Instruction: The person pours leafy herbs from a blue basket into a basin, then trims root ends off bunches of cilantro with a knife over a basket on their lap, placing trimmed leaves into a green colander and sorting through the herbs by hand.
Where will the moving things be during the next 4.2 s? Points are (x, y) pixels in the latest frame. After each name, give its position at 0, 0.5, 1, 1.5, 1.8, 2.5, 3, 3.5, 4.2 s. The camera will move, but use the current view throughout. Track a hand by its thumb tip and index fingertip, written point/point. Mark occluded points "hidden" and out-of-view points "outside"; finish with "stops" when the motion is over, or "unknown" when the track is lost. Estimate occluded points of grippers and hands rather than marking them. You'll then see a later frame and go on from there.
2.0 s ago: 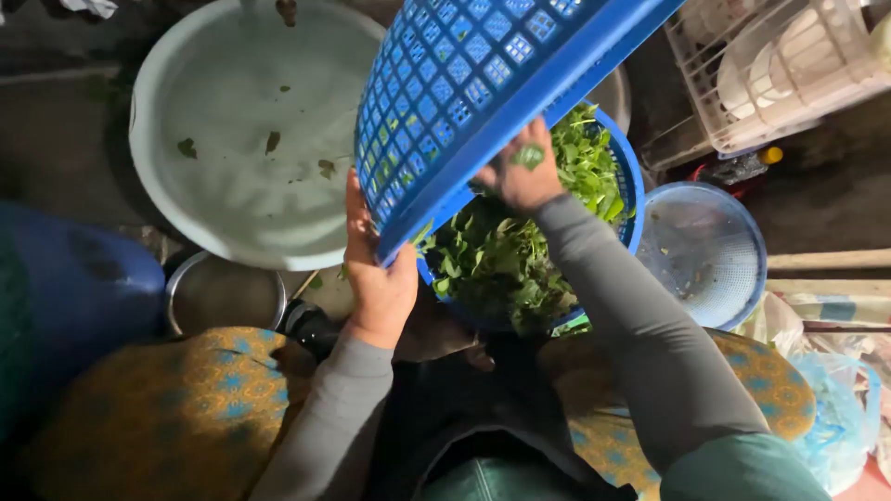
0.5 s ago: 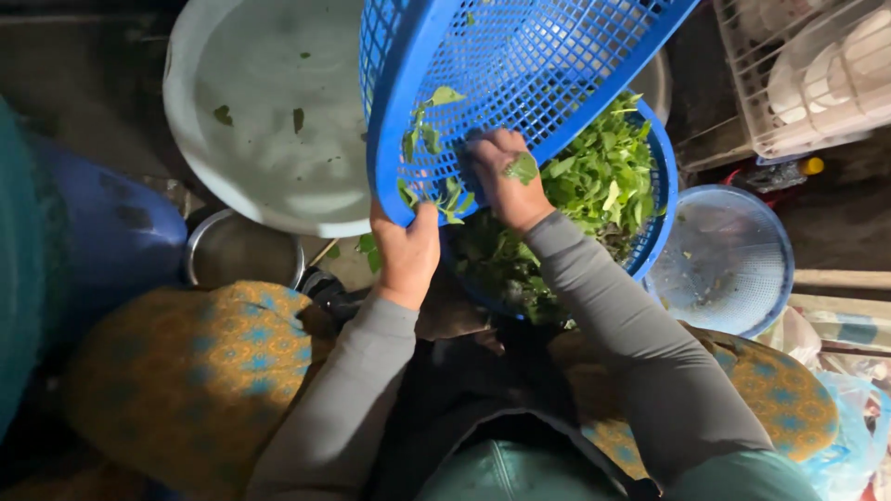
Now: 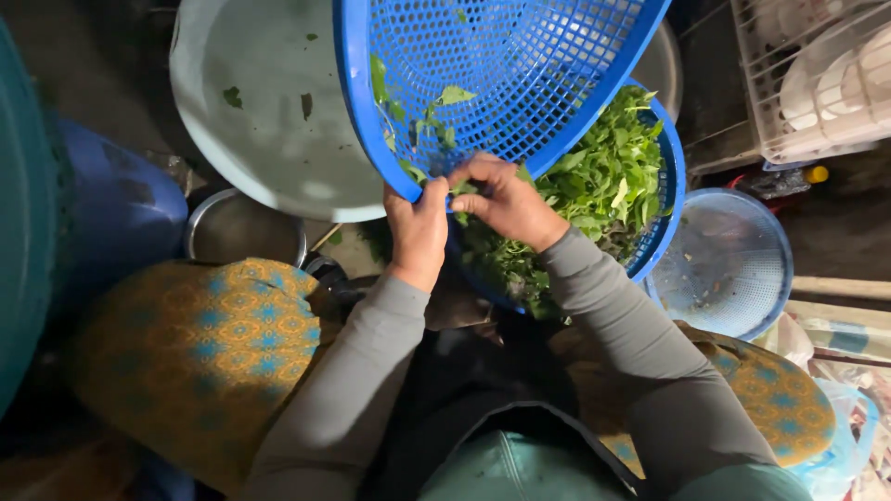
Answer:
large blue plastic basket: (490, 77) (485, 79) (541, 73) (556, 76) (554, 87) (354, 123) (388, 144) (427, 122) (339, 61)
left hand: (439, 180)/(425, 158) (430, 180)/(416, 151) (449, 194)/(447, 171) (469, 190)/(453, 157) (467, 199)/(464, 176) (359, 158)/(381, 142) (345, 143)/(376, 126) (325, 141)/(340, 133) (253, 136)/(272, 110)
right hand: (450, 206)/(450, 187) (584, 151)/(595, 132) (445, 158)/(454, 144) (417, 166)/(409, 124) (465, 177)/(458, 163) (657, 161)/(668, 163) (444, 286)/(438, 274) (390, 223)/(393, 212) (391, 189)/(385, 170)

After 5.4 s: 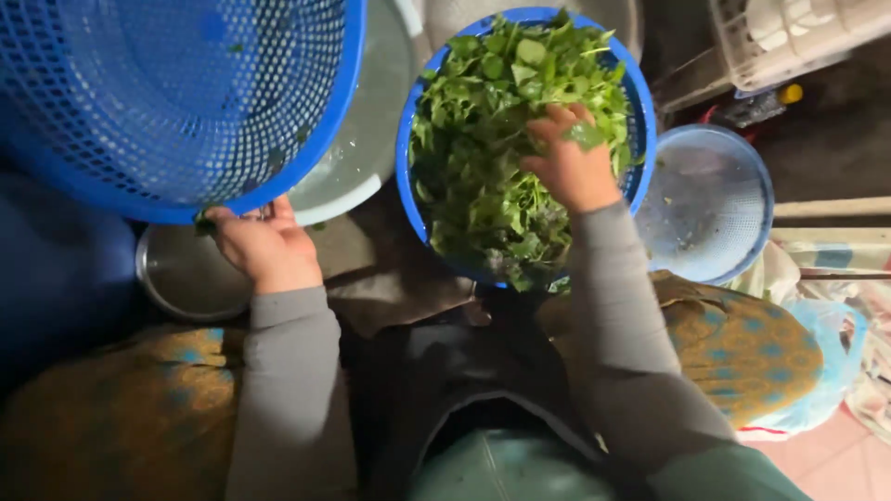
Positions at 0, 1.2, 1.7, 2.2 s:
large blue plastic basket: (181, 90) (485, 6) (728, 110) (666, 152)
left hand: (209, 212)/(229, 184) (564, 211)/(585, 184) (527, 202)/(532, 190) (409, 230)/(390, 216)
right hand: (528, 158)/(532, 123) (488, 196)/(499, 186) (780, 206)/(848, 161) outside/(856, 151)

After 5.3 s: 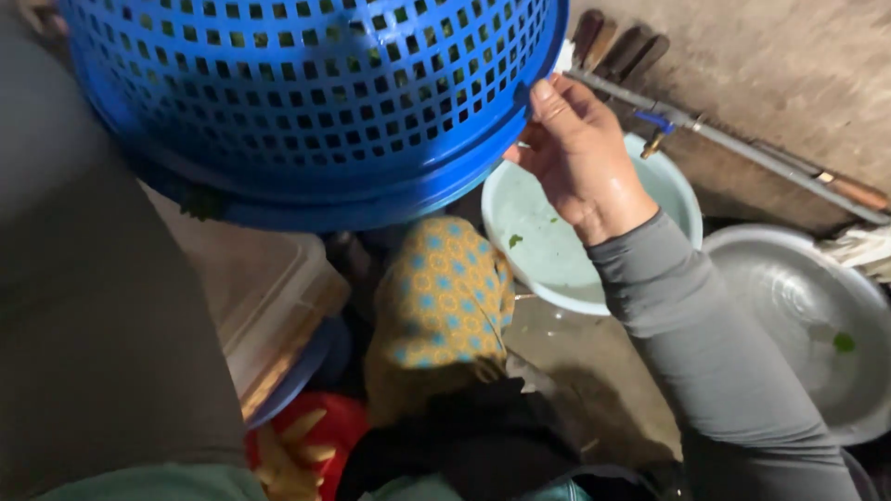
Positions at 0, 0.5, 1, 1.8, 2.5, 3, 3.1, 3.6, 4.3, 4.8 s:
blue basket of leafy herbs: (355, 212) (335, 215) hidden hidden hidden hidden hidden hidden hidden hidden
light blue mesh sieve: outside outside outside outside outside outside outside (805, 441) (682, 409) (682, 409)
green plastic colander: outside outside outside outside outside outside outside outside outside (882, 460)
bunch of cilantro with roots: hidden hidden hidden outside outside outside outside outside outside (817, 421)
right hand: (544, 84)/(526, 86) (565, 152)/(539, 150) (799, 386)/(779, 368) outside outside outside outside outside outside outside

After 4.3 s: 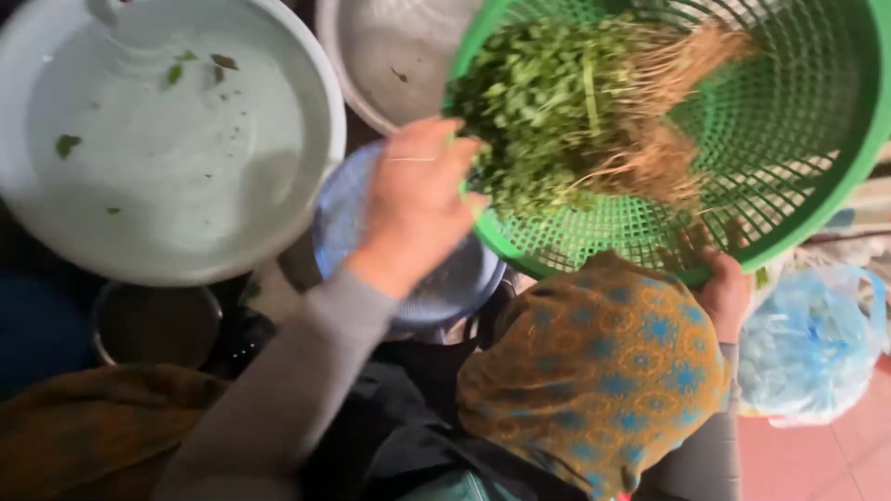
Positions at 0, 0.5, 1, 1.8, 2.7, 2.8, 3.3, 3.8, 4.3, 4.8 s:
green plastic colander: (675, 125) (523, 100) (435, 130) (382, 65) (113, 170) (134, 167) (187, 175) stops
bunch of cilantro with roots: (592, 111) (460, 143) (434, 184) (409, 224) (409, 224) (409, 224) (409, 224) (430, 224) stops
black-handled kitchen knife: (660, 145) (660, 145) (660, 145) (660, 145) (660, 145) (660, 145) (660, 145) (695, 143) (769, 213) (649, 203)
left hand: (468, 196)/(463, 135) (447, 166)/(422, 73) (411, 254)/(406, 206) (256, 187)/(239, 159) (218, 263)/(227, 253) (227, 260)/(234, 252) (307, 198)/(290, 176) (445, 249)/(437, 202) (418, 239)/(402, 196) (404, 221)/(407, 214)
right hand: (712, 255)/(734, 218) (644, 183)/(650, 149) (686, 133)/(687, 105) (575, 98)/(595, 54) (639, 208)/(632, 210) (651, 208)/(650, 205) (674, 234)/(710, 215) (695, 192)/(713, 163) (761, 272)/(779, 256) unknown

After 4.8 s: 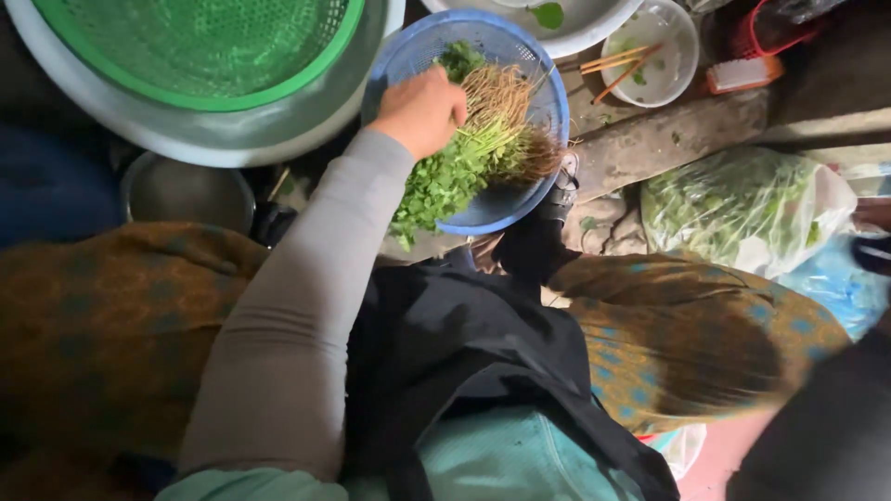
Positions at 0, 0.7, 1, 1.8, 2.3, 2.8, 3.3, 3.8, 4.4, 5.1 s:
light blue mesh sieve: (466, 121) (466, 121) (466, 121) (466, 121) (466, 121) (466, 121) (466, 121) (478, 104) stops
bunch of cilantro with roots: (466, 146) (462, 136) (464, 137) (465, 129) (468, 125) (475, 125) (477, 117) (467, 121) (467, 121) (474, 116)
black-handled kitchen knife: (679, 173) (498, 112) (503, 103) (528, 84) (541, 96) (464, 116) (458, 95) (551, 101) (580, 107) (601, 99)
left hand: (452, 125)/(456, 117) (440, 126)/(442, 123) (442, 127)/(442, 127) (446, 113)/(450, 106) (448, 118)/(452, 107) (440, 106)/(446, 100) (447, 106)/(450, 101) (426, 48)/(424, 47) (425, 26)/(421, 26) (476, 130)/(453, 90)

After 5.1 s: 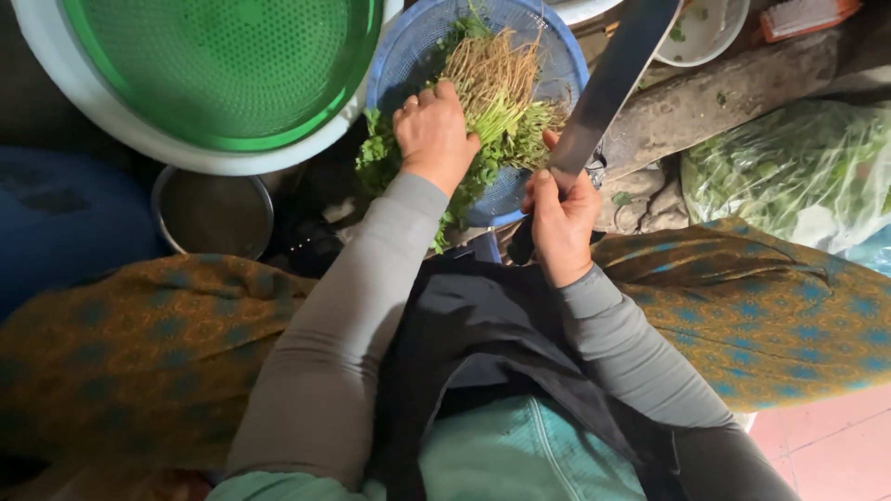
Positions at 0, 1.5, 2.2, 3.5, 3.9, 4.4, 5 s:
bunch of cilantro with roots: (471, 128) (462, 139) (445, 138) (430, 141) stops
black-handled kitchen knife: (610, 90) (520, 83) (511, 77) (497, 79) (492, 81) (485, 82) (456, 106)
left hand: (475, 138)/(447, 100) (452, 120)/(445, 105) (454, 131)/(443, 111) (441, 132)/(444, 111) (451, 137)/(456, 116) (441, 131)/(438, 111) (444, 146)/(441, 133)
right hand: (540, 171)/(546, 137) (503, 136)/(499, 110) (486, 132)/(487, 112) (475, 136)/(475, 112) (469, 133)/(468, 108) (464, 132)/(462, 108) (457, 141)/(445, 120)

